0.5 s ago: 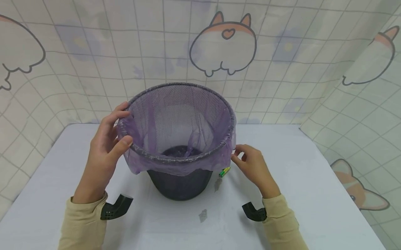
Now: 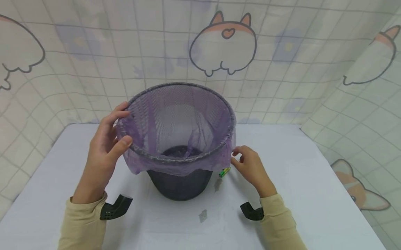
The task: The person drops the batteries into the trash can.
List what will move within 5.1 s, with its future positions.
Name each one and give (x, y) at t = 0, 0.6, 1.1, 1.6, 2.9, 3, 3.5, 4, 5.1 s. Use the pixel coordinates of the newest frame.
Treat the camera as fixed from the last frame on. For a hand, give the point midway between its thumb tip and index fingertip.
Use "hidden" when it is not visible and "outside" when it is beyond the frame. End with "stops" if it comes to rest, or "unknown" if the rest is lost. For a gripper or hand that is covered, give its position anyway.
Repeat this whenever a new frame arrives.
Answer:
green and yellow battery: hidden hidden hidden hidden (235, 152) (236, 151) (240, 144) (247, 137) (251, 137)
right hand: (228, 155) (227, 158) (225, 160) (224, 161) (231, 151) (232, 150) (237, 144) (244, 138) (250, 137)

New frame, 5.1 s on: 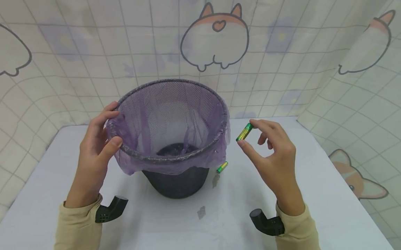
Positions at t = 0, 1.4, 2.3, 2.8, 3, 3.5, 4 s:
green and yellow battery: (244, 132) (227, 123) hidden hidden hidden hidden hidden
right hand: (243, 132) (225, 124) (219, 126) (226, 129) (230, 130) (233, 136) (232, 139)

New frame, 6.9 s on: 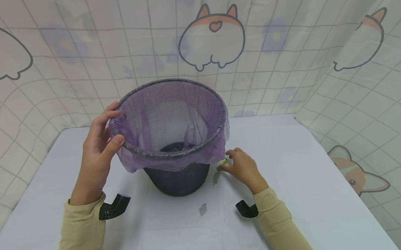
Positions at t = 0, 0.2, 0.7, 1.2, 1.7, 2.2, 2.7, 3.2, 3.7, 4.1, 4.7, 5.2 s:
green and yellow battery: (223, 162) (223, 163) (224, 162) (224, 162) (226, 158) (233, 149) (240, 143) (244, 135) (247, 131) (251, 130) (249, 129) (230, 112)
right hand: (221, 160) (220, 162) (220, 164) (221, 162) (224, 157) (230, 149) (238, 144) (243, 136) (245, 134) (248, 133) (248, 131) (230, 119)

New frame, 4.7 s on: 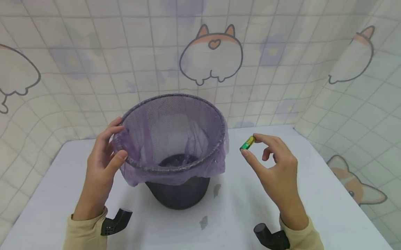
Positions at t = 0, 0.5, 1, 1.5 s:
green and yellow battery: (247, 143) (230, 129) (217, 124) (209, 125)
right hand: (246, 143) (229, 132) (217, 126) (210, 127)

